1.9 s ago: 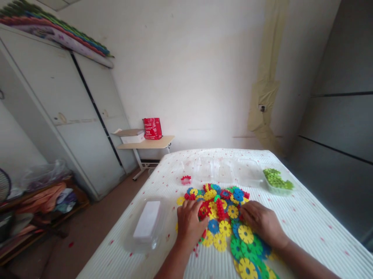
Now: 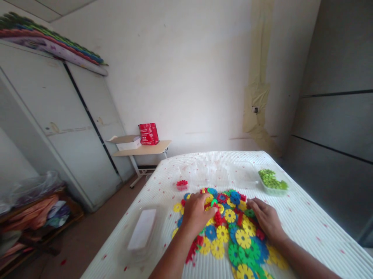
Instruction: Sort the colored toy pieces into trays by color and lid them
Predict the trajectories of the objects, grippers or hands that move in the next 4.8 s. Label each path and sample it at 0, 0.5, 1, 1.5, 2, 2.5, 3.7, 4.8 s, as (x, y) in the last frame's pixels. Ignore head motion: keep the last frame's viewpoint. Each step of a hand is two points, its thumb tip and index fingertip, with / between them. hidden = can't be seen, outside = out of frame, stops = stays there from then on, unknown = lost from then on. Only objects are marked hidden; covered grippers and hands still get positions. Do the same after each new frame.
large red toothed tile: (219, 216) (211, 208) (193, 205) (191, 205) (192, 205) (192, 205) (184, 177) (186, 177)
left hand: (213, 208)/(211, 196) (212, 211)/(212, 206) (192, 211)/(190, 205) (191, 211)/(188, 204) (191, 213)/(188, 205) (190, 212)/(188, 205) (182, 174)/(181, 169) (188, 216)/(190, 208)

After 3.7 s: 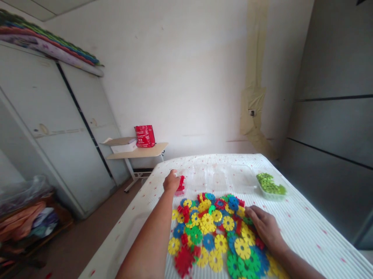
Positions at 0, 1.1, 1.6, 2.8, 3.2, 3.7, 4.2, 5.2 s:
green snowflake disc: hidden hidden hidden (263, 216) (263, 216) (262, 220) (261, 221) (251, 184)
left hand: (179, 178)/(178, 173) (186, 224)/(187, 215) stops
right hand: (247, 209)/(249, 220) (266, 226)/(248, 216) (256, 225)/(247, 223) (263, 214)/(258, 213) (265, 211)/(259, 211) (264, 219)/(257, 219) (270, 222)/(256, 217) (256, 185)/(252, 182)

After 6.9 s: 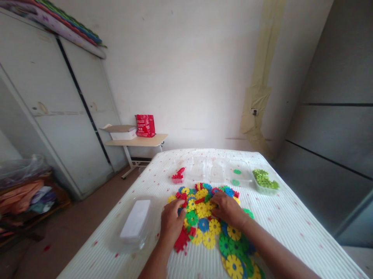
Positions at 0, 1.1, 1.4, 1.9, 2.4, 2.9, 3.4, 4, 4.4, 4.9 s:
yellow snowflake disc: hidden (211, 198) (210, 201) (207, 205) (219, 171) (214, 174) stops
right hand: (215, 208)/(213, 209) (217, 201)/(210, 192) (215, 205)/(208, 197) (213, 209)/(207, 205) (224, 171)/(220, 167) (232, 185)/(228, 185) (231, 215)/(225, 213) (228, 210)/(221, 209) (227, 204)/(218, 199) (225, 213)/(217, 204)

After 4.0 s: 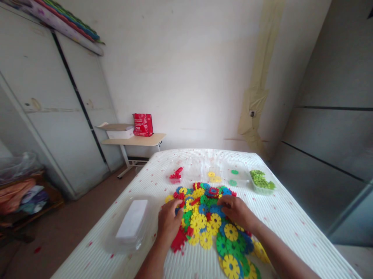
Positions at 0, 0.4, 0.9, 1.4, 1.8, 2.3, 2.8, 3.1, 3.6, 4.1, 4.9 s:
blue snowflake disc: (215, 209) (215, 209) (215, 209) (216, 211) (218, 206) (212, 207) (210, 199) (203, 170) (198, 171) stops
left hand: (179, 209)/(182, 201) (180, 209)/(182, 202) (180, 209)/(182, 202) (179, 209)/(182, 201) (179, 208)/(182, 202) (206, 220)/(204, 207) (194, 213)/(194, 205) (188, 211)/(190, 203) (174, 207)/(179, 201) (182, 207)/(179, 197) (188, 208)/(192, 207)
right hand: (226, 210)/(218, 209) (224, 204)/(216, 199) (223, 213)/(214, 204) (224, 215)/(220, 211) (223, 208)/(220, 205) (216, 209)/(217, 206) (212, 200)/(214, 198) (203, 166)/(203, 164) (209, 169)/(208, 170) (245, 202)/(241, 201) (232, 206)/(228, 208)

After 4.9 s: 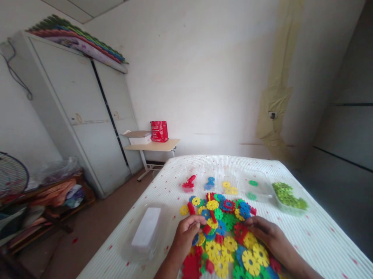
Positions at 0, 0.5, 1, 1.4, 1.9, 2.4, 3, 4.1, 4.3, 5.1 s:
small red toy block: (191, 208) (191, 208) (193, 210) (187, 196) (190, 176) (190, 176) hidden hidden hidden hidden
small red toy connector: hidden hidden hidden hidden hidden hidden hidden (265, 243) (265, 243) (269, 234)
left hand: (201, 222)/(205, 222) (187, 214)/(187, 205) (192, 215)/(194, 204) (189, 199)/(188, 190) (184, 175)/(186, 168) (194, 205)/(199, 203) (191, 219)/(196, 216) (192, 218)/(197, 217) (192, 218)/(196, 217) (194, 216)/(198, 215)
right hand: (252, 227)/(246, 227) (262, 218)/(259, 218) (261, 218)/(258, 219) (260, 218)/(257, 220) (260, 219)/(257, 221) (262, 219)/(257, 220) (261, 221)/(256, 220) (260, 218)/(252, 211) (261, 218)/(254, 213) (267, 240)/(266, 242)

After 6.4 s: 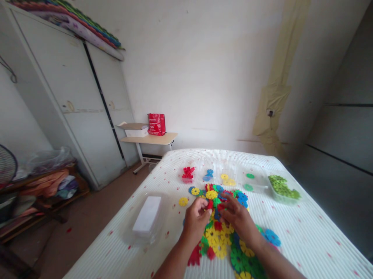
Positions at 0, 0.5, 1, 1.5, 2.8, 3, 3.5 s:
small red toy connector: (210, 205) (213, 207) (213, 210) (187, 175) (189, 172) stops
yellow snowflake disc: (212, 195) (212, 195) (212, 195) (212, 195) (210, 194) (210, 195) (226, 176)
left hand: (210, 210)/(208, 208) (211, 213)/(212, 205) (212, 217)/(214, 219) (190, 180)/(191, 179) (184, 208)/(190, 206) stops
right hand: (221, 209)/(220, 198) (219, 214)/(218, 214) (219, 217)/(218, 206) (221, 216)/(217, 212) (211, 193)/(212, 191) (212, 194)/(212, 191) (228, 176)/(225, 172)

